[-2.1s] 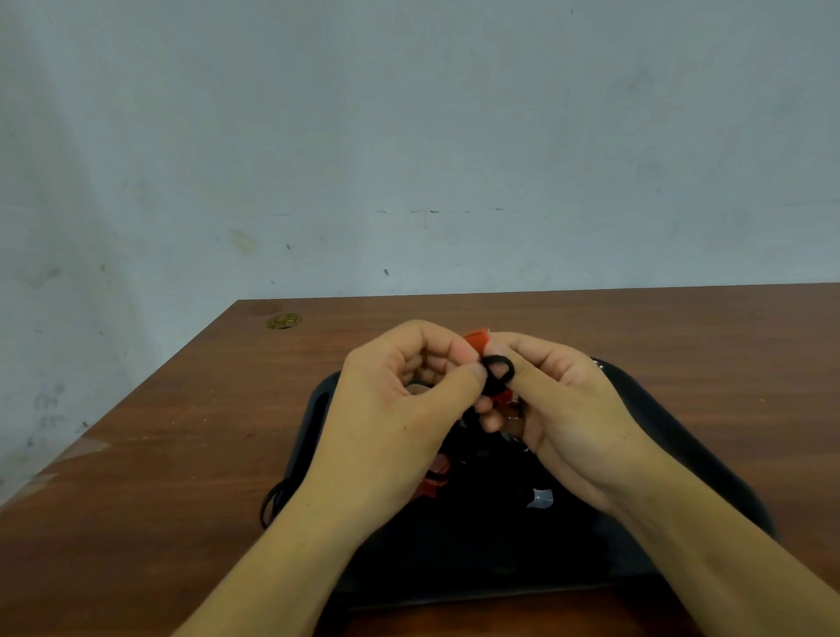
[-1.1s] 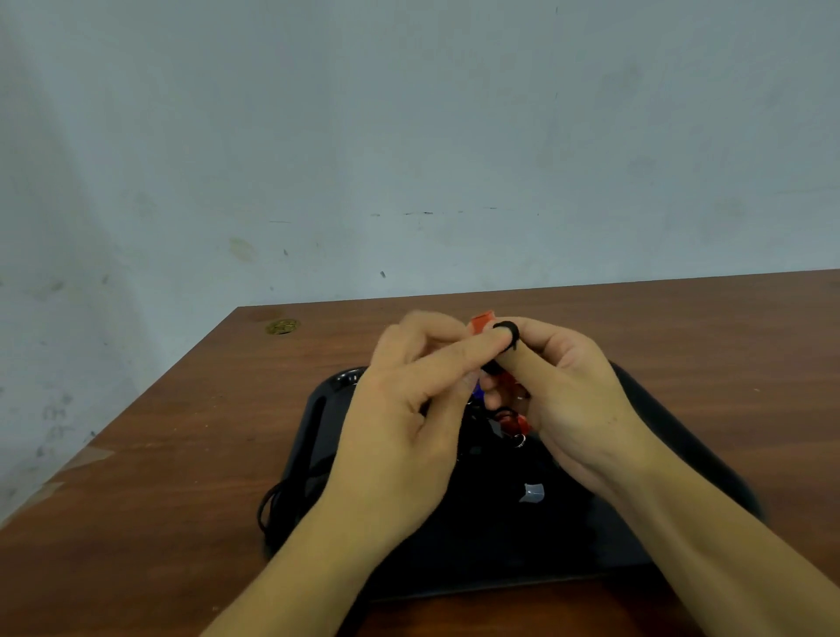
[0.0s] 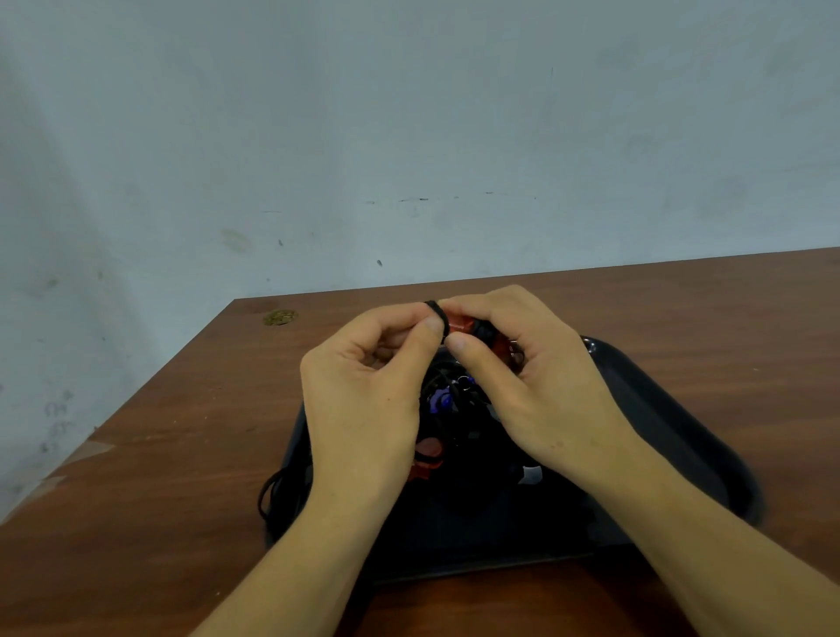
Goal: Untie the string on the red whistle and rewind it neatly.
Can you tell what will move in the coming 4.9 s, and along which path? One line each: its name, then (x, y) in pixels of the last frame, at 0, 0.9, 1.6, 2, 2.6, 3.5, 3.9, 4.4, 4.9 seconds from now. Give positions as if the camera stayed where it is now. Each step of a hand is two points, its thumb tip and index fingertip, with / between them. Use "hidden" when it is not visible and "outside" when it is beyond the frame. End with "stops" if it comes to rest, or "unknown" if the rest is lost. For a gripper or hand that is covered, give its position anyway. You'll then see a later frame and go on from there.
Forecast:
red whistle with black string: (480, 332) (469, 339) (451, 327) (457, 324) (447, 324) (444, 326) (440, 329) (447, 340) (439, 340)
left hand: (434, 320)/(442, 307) (420, 331)/(431, 332) (444, 333)/(448, 314) (474, 345)/(456, 301) (436, 328)/(446, 301) (430, 312)/(440, 319) (435, 334)/(435, 320) (444, 350)/(441, 340) (440, 341)/(427, 344)
right hand: (454, 335)/(443, 301) (442, 354)/(437, 324) (469, 323)/(440, 292) (478, 319)/(443, 300) (475, 328)/(453, 300) (465, 320)/(443, 304) (459, 333)/(450, 308) (471, 341)/(458, 333) (460, 339)/(447, 331)

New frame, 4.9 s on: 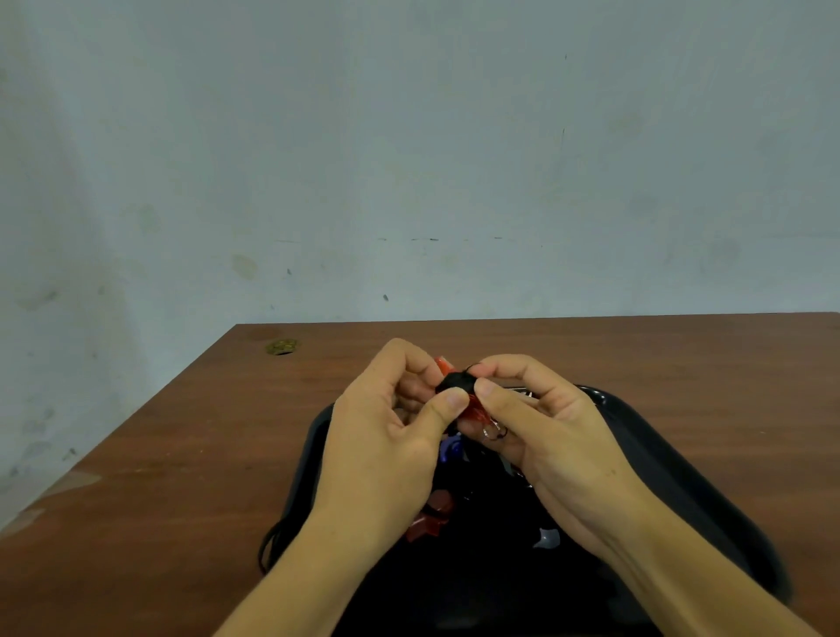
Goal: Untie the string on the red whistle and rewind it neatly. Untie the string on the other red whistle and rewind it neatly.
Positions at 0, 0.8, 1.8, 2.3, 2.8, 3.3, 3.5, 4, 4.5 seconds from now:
red whistle with black string: (461, 390) (458, 393) (471, 398) (592, 414) (599, 419) (597, 424) (597, 426) (595, 433) (595, 433)
red whistle with black string: (527, 465) (527, 465) (527, 465) (527, 465) (527, 465) (527, 465) (522, 459) (521, 364) (428, 312)
left hand: (461, 391)/(450, 394) (438, 381)/(452, 387) (466, 408)/(469, 390) (489, 419)/(495, 423) (479, 418)/(490, 429) (491, 423)/(499, 434) (484, 420)/(493, 429) (495, 373)/(493, 348) (452, 347)/(468, 373)
right hand: (484, 391)/(470, 381) (478, 394)/(466, 378) (481, 393)/(472, 372) (596, 426)/(573, 401) (593, 411)/(585, 397) (523, 442)/(552, 462) (521, 453)/(549, 456) (515, 357)/(506, 337) (449, 338)/(428, 313)

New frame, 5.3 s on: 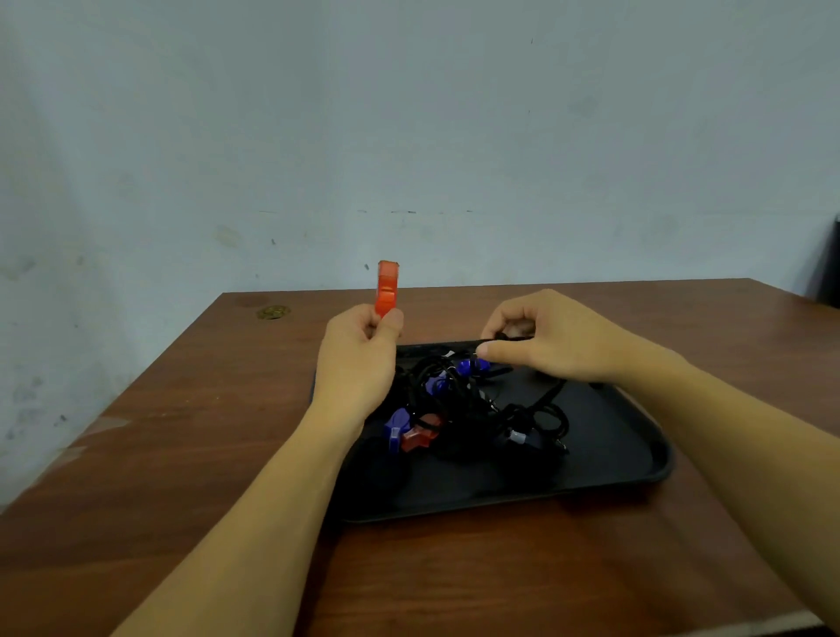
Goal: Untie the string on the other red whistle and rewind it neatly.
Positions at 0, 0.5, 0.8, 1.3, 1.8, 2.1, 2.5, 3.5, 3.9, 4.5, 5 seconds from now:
red whistle with black string: (386, 289) (478, 353) (478, 332) (474, 329) (472, 330) (471, 331) (462, 296) (431, 327) (492, 344) (465, 317) (469, 295)
left hand: (392, 310)/(395, 339) (450, 359)/(444, 380) (455, 344)/(450, 357) (441, 355)/(445, 363) (448, 361)/(446, 374) (454, 341)/(439, 365) (447, 316)/(455, 347) (418, 334)/(415, 348) (461, 357)/(461, 373) (444, 334)/(435, 364) (448, 327)/(446, 355)
right hand: (476, 347)/(485, 354) (465, 294)/(472, 314) (477, 288)/(477, 322) (436, 325)/(420, 338) (441, 315)/(462, 350) (456, 268)/(454, 317) (444, 323)/(450, 353) (423, 281)/(453, 310) (449, 259)/(466, 294) (513, 332)/(471, 313) (455, 319)/(429, 314)

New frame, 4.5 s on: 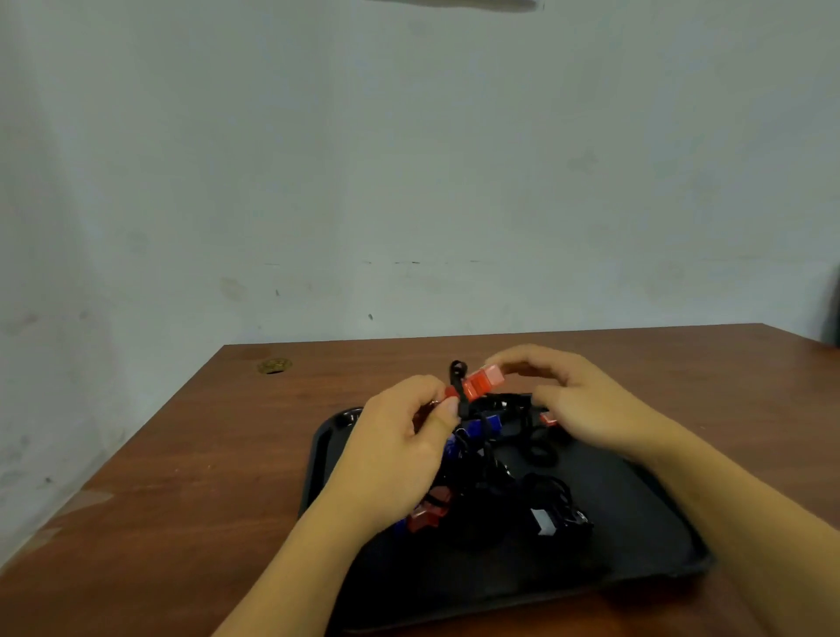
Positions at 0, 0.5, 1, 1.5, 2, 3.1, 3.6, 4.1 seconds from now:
red whistle with black string: (476, 385) (478, 368) (511, 388) (492, 400) (464, 389) (447, 410) (484, 389) (412, 370)
left hand: (453, 399)/(444, 434) (458, 395)/(457, 428) (483, 406)/(483, 449) (472, 413)/(458, 453) (448, 399)/(443, 443) (428, 411)/(426, 434) (448, 398)/(447, 420) (385, 384)/(387, 402)
right hand: (526, 393)/(481, 374) (465, 384)/(436, 378) (470, 360)/(448, 371) (480, 353)/(448, 350) (468, 346)/(426, 359) (454, 363)/(450, 385) (457, 356)/(459, 376) (427, 390)/(419, 407)

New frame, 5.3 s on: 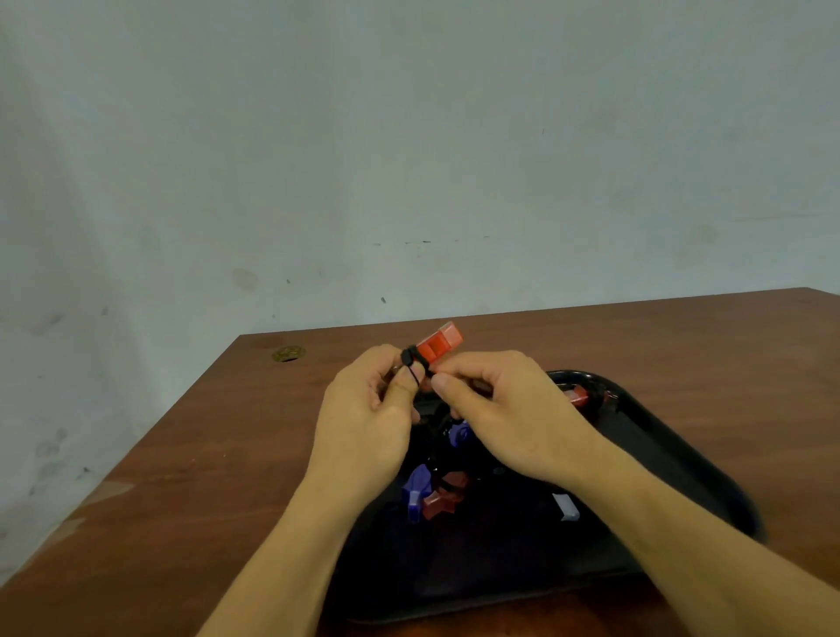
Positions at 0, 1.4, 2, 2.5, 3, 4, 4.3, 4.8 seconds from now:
red whistle with black string: (433, 347) (487, 357) (438, 374) (506, 395) (436, 351) (482, 389) (477, 372) (497, 377)
left hand: (415, 363)/(422, 388) (455, 375)/(470, 395) (405, 386)/(407, 401) (462, 409)/(464, 434) (412, 372)/(437, 383) (439, 397)/(435, 419) (434, 388)/(435, 404) (401, 387)/(446, 374)
right hand: (436, 377)/(425, 398) (469, 333)/(499, 386) (449, 379)/(442, 398) (457, 349)/(506, 384) (459, 368)/(445, 391) (455, 339)/(475, 374) (461, 324)/(459, 357) (487, 336)/(489, 356)

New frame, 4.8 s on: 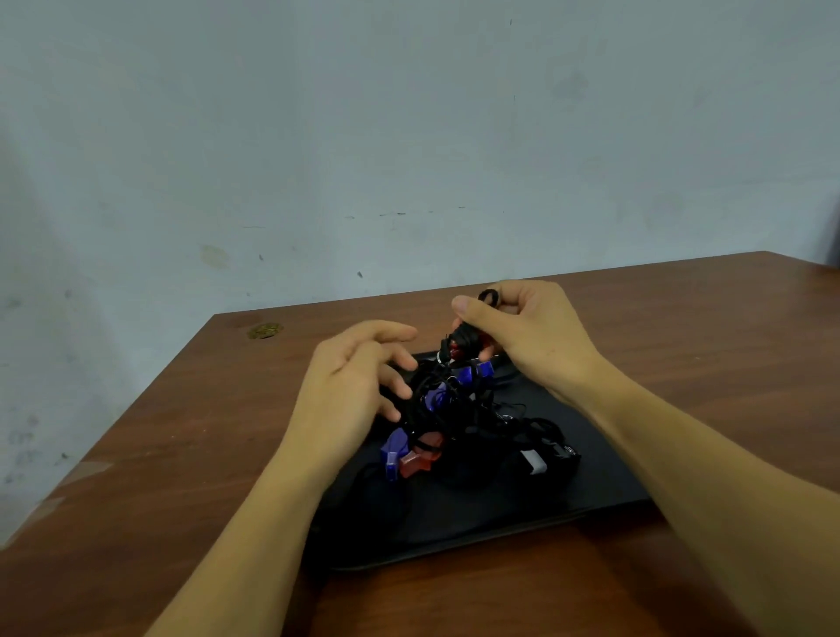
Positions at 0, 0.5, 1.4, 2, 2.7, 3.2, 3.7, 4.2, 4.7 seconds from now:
red whistle with black string: (469, 340) (446, 351) (448, 354) (442, 356) (428, 340) (411, 336) (406, 342) (382, 323) (386, 321)
left hand: (376, 354)/(419, 340) (439, 351)/(459, 372) (436, 347)/(452, 376) (435, 355)/(451, 362) (437, 342)/(445, 323) (414, 333)/(418, 319) (405, 326)/(407, 324) (379, 320)/(375, 315) (371, 314)/(382, 316)
right hand: (457, 302)/(460, 321) (428, 317)/(439, 332) (437, 310)/(440, 327) (423, 322)/(429, 343) (406, 309)/(424, 325) (408, 303)/(407, 317) (411, 310)/(407, 320) (389, 316)/(401, 323) (402, 306)/(412, 310)

